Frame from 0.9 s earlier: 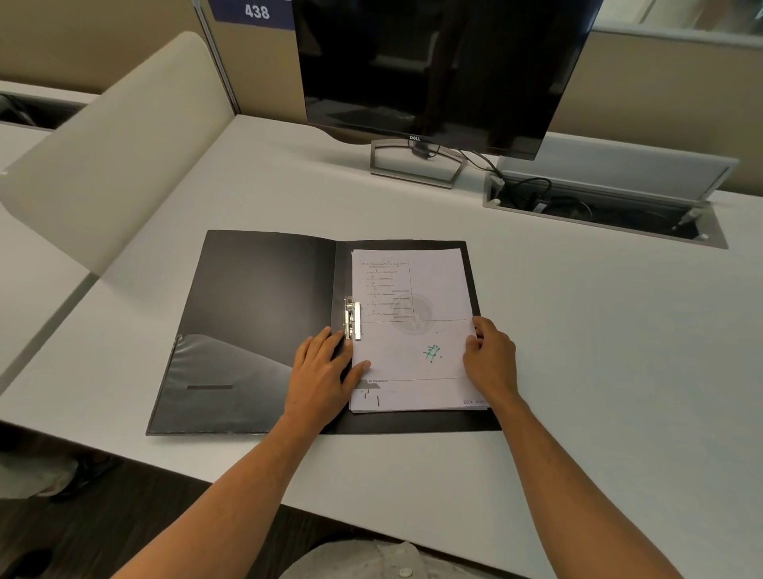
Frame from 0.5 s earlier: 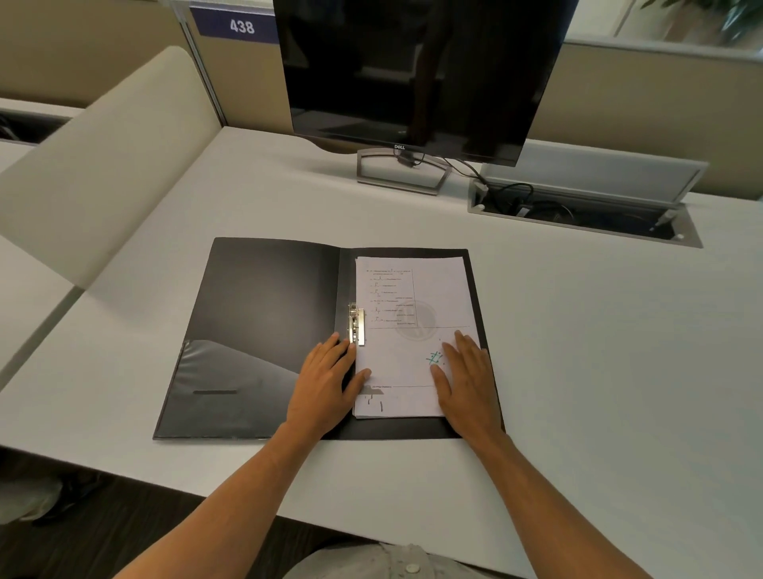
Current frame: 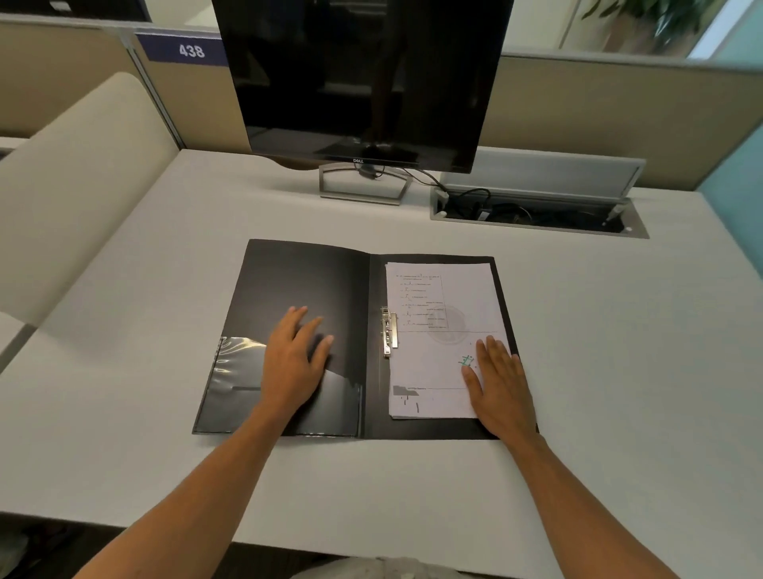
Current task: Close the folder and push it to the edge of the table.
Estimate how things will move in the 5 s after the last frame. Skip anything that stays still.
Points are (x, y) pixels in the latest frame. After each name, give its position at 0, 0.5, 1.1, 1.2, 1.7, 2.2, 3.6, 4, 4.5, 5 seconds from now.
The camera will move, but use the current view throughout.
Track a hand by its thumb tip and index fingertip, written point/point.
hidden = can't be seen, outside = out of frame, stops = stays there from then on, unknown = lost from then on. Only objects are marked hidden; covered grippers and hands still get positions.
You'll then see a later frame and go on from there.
black folder with clipped documents: (368, 340) (393, 340) (408, 331) (412, 332) (487, 345) (494, 342) (582, 345) (658, 341) (719, 347) (726, 343)
left hand: (327, 341)/(319, 323) (293, 312)/(273, 302) (295, 260)/(298, 239) (313, 247)/(316, 230) (451, 253)/(439, 226) (454, 338)/(428, 316) (530, 333)/(511, 321) (615, 332)/(591, 321) (686, 336)/(661, 327) (690, 332)/(673, 328)
right hand: (468, 369)/(485, 340) (493, 370)/(508, 341) (498, 372)/(514, 343) (497, 372)/(513, 344) (517, 366)/(518, 350) (588, 354)/(552, 360) (653, 378)/(654, 362) (740, 377)/(740, 360) outside outside

